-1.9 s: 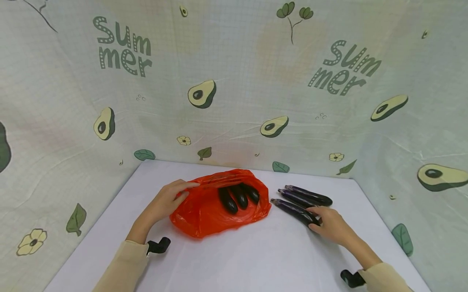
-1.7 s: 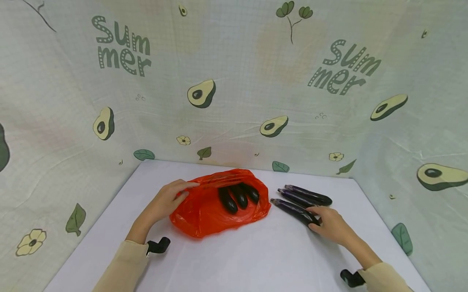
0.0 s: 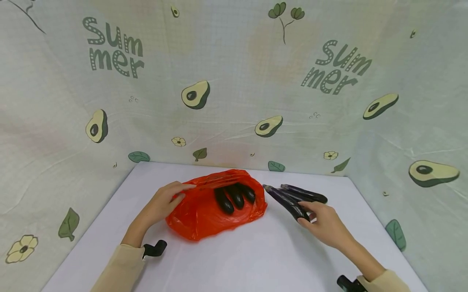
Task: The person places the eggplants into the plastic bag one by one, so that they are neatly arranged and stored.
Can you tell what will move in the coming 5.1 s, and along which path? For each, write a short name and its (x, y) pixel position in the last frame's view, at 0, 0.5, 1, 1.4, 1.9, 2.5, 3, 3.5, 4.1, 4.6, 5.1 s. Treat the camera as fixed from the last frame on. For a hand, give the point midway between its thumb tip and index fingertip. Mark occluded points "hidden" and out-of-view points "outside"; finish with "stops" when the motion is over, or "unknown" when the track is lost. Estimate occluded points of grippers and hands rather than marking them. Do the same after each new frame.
long dark purple eggplant: (288, 204) (278, 202) (263, 202) (252, 202) (236, 202) (226, 204) (220, 205) (218, 205) (217, 204) stops
right hand: (302, 215) (291, 214) (275, 214) (265, 215) (248, 215) (234, 216) (229, 215) (226, 216) (225, 216) (220, 211) (219, 209)

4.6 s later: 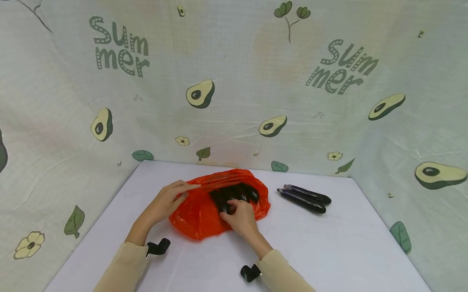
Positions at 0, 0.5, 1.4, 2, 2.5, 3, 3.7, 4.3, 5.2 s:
long dark purple eggplant: (303, 201) (303, 201) (303, 201) (303, 201) (303, 201) (302, 200) (302, 204) (300, 206) (287, 201)
right hand: (224, 211) (223, 209) (272, 202) (315, 201) (317, 206) (316, 208) (314, 213) (312, 216) (298, 213)

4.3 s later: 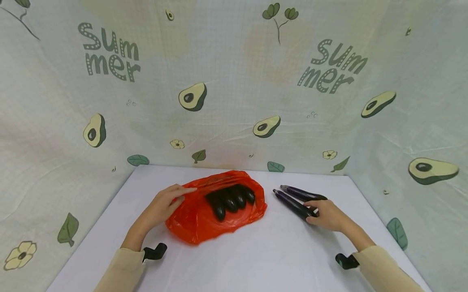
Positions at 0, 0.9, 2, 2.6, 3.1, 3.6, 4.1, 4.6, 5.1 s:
long dark purple eggplant: (295, 206) (280, 202) (240, 205) (226, 203) (218, 204) (212, 204) (210, 206) (208, 207) (206, 209)
right hand: (309, 216) (294, 213) (252, 218) (232, 213) (221, 213) (214, 212) (211, 212) (209, 216) (209, 219)

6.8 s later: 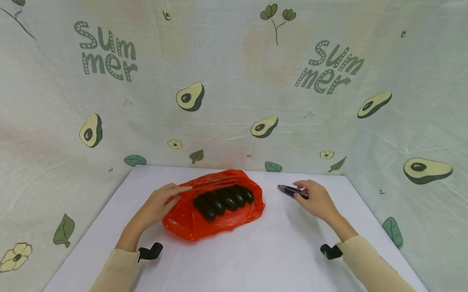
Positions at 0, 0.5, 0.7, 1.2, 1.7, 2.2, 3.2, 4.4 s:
long dark purple eggplant: (296, 192) (301, 195) (301, 195) (301, 195) (302, 196) (303, 196) (274, 202) (218, 210)
right hand: (298, 191) (312, 194) (312, 196) (315, 200) (316, 201) (316, 204) (287, 209) (230, 218)

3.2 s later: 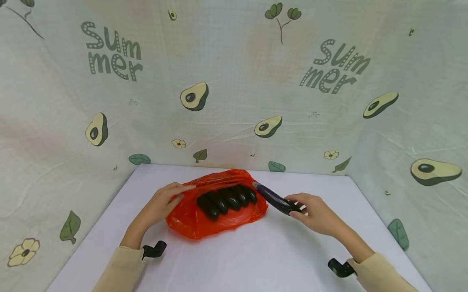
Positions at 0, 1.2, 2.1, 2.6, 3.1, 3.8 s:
long dark purple eggplant: (278, 202) (222, 209) (208, 213) (202, 215) stops
right hand: (290, 209) (233, 218) (213, 221) (207, 224) (209, 225) (204, 222)

